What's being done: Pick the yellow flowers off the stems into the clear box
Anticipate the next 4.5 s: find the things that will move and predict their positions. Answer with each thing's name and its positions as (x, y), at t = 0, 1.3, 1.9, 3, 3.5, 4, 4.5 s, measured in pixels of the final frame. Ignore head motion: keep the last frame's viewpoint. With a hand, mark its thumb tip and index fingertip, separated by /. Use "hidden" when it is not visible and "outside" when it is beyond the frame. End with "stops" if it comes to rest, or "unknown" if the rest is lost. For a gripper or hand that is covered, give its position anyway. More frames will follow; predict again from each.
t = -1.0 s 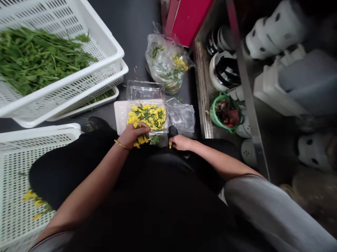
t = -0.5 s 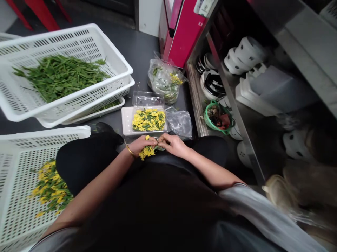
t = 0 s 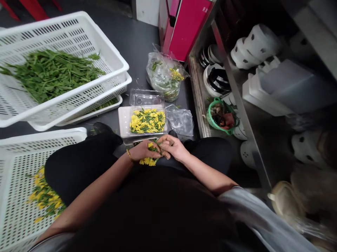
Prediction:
bunch of yellow flowers: (150, 156) (143, 139) (133, 138) (145, 147) (149, 145) (143, 144) (143, 142)
left hand: (160, 156)/(159, 154) (153, 132)/(152, 132) (136, 129)/(138, 130) (155, 139)/(151, 142) (154, 142)/(150, 143) (149, 137)/(149, 135) (152, 134)/(150, 133)
right hand: (161, 146)/(159, 144) (157, 134)/(159, 135) (161, 128)/(160, 128) (157, 140)/(159, 140) (158, 146)/(158, 147) (167, 130)/(169, 128) (166, 128)/(166, 128)

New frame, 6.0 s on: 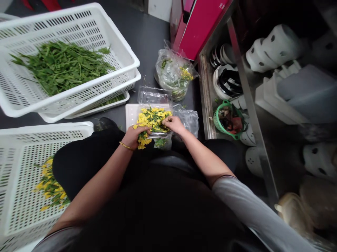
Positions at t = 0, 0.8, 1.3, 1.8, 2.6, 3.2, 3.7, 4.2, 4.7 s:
bunch of yellow flowers: hidden hidden hidden hidden hidden hidden (154, 142) (151, 140) (146, 134)
left hand: (149, 128)/(149, 128) (153, 127)/(152, 124) (141, 123)/(144, 123) (157, 133)/(154, 129) unknown
right hand: (163, 123)/(163, 124) (160, 126)/(160, 126) (159, 131)/(160, 129) (161, 135)/(161, 136) (174, 146)/(174, 143) (157, 124)/(158, 123) (162, 140)/(155, 137) (156, 137)/(158, 138) (164, 127)/(165, 128)

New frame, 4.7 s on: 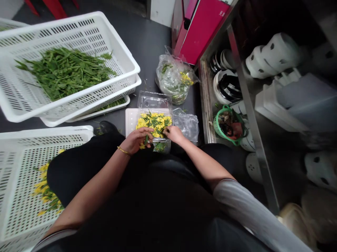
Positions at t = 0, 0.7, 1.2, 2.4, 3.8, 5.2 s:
bunch of yellow flowers: (145, 141) (149, 136) (145, 144) (143, 142) (134, 136) (147, 142)
left hand: (149, 134)/(153, 130) (154, 134)/(152, 134) (154, 134)/(149, 136) (153, 135)/(150, 135) (141, 129)/(140, 129) (157, 144)/(154, 144)
right hand: (164, 132)/(165, 134) (157, 136)/(158, 137) (157, 140)/(159, 143) (158, 135)/(157, 134) (153, 134)/(154, 133) (156, 140)/(160, 145)

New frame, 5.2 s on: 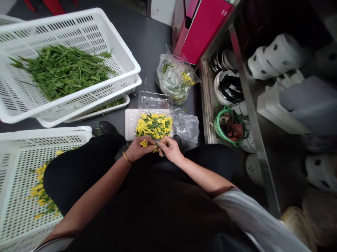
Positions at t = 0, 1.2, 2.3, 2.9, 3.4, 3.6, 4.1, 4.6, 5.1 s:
bunch of yellow flowers: (148, 145) (148, 144) (146, 145) (152, 148) (150, 151) (150, 151) (149, 149) (147, 146) (150, 150)
left hand: (158, 147)/(155, 147) (154, 135)/(155, 136) (154, 138)/(156, 140) (162, 147)/(159, 148) (159, 145)/(156, 149) (161, 151)/(159, 150) (161, 146)/(159, 147) (157, 139)/(156, 138) (162, 148)/(159, 150)
right hand: (157, 142)/(161, 147) (154, 140)/(157, 141) (165, 124)/(165, 122) (158, 154)/(165, 153) (158, 144)/(162, 150) (161, 144)/(164, 150) (158, 126)/(156, 124) (155, 142)/(157, 143) (160, 143)/(163, 144)

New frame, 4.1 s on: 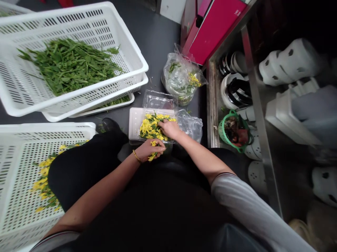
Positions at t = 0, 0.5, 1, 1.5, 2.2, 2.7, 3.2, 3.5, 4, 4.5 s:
bunch of yellow flowers: (154, 150) (152, 147) (155, 152) (149, 146) (151, 149) (159, 153) (150, 154) (149, 146) (150, 154) (150, 151)
left hand: (166, 149)/(164, 149) (162, 141)/(161, 140) (167, 151)/(163, 152) (158, 137)/(158, 140) (162, 139)/(161, 139) (166, 152)/(166, 152) (156, 145)/(158, 149) (158, 137)/(156, 139) (157, 145)/(157, 148) (161, 142)/(161, 142)
right hand: (163, 127)/(160, 125) (160, 144)/(161, 144) (166, 146)/(167, 147) (165, 155)/(166, 154) (169, 135)/(169, 135) (166, 148)/(171, 153) (166, 134)/(166, 135) (162, 129)/(163, 131) (169, 140)/(169, 140) (168, 123)/(168, 122)

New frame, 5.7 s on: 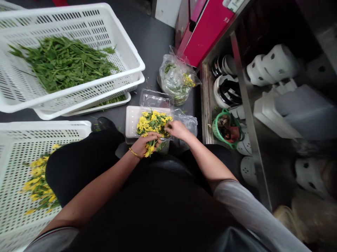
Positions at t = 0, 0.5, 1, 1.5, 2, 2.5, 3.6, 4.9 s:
left hand: (157, 137)/(160, 137) (157, 132)/(156, 132) (164, 145)/(164, 145) (155, 136)/(155, 137) (158, 135)/(158, 138) (159, 137)/(157, 142) (157, 132)/(158, 138) (155, 141)/(161, 144)
right hand: (166, 130)/(166, 129) (158, 132)/(160, 134) (163, 138)/(167, 142) (165, 150)/(164, 147) (166, 126)/(167, 125) (162, 128)/(163, 127) (167, 125)/(167, 125) (168, 129)/(169, 126)

